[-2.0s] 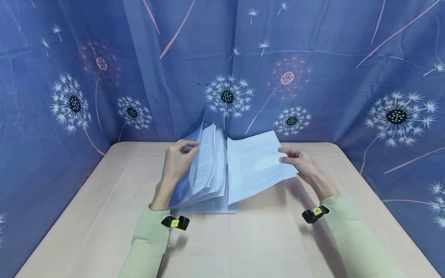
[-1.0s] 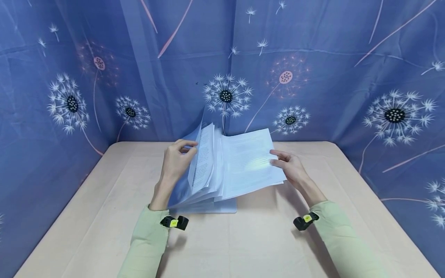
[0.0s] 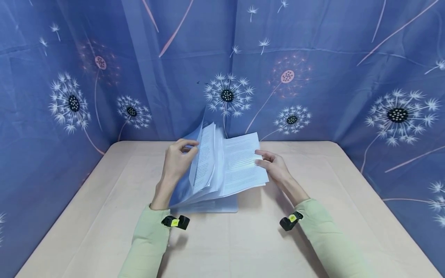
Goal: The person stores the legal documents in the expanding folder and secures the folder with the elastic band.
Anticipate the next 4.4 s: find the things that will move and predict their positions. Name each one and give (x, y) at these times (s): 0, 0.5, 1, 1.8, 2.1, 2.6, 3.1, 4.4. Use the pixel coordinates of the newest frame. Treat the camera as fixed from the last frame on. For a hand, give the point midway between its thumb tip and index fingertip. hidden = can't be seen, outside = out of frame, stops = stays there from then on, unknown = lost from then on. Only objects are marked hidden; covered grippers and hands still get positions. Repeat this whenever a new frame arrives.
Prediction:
white printed documents: (241, 164) (242, 162) (243, 161) (237, 165) (236, 165) (233, 167) (229, 167) hidden
right hand: (259, 157) (260, 155) (261, 154) (249, 156) (246, 156) (242, 157) (235, 162) (231, 167)

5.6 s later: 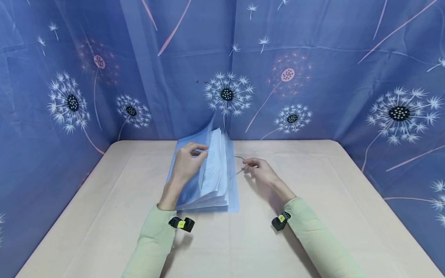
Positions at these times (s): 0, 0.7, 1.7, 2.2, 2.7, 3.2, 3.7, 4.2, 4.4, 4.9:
left hand: (208, 150) (219, 158) (230, 171) (234, 178) (234, 183) (229, 182) (221, 180) stops

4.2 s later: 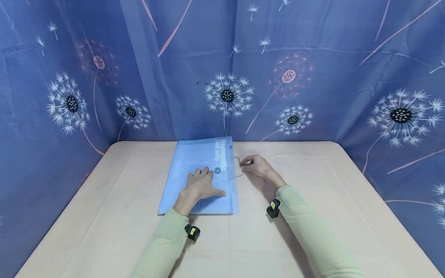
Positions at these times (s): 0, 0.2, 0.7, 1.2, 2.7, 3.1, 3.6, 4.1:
elastic cord loop: (241, 166) (243, 166) (239, 166) (239, 167) (227, 168) (224, 168) (219, 169) (218, 169)
right hand: (245, 165) (248, 164) (241, 165) (243, 169) (229, 169) (225, 172) (219, 171) (219, 171)

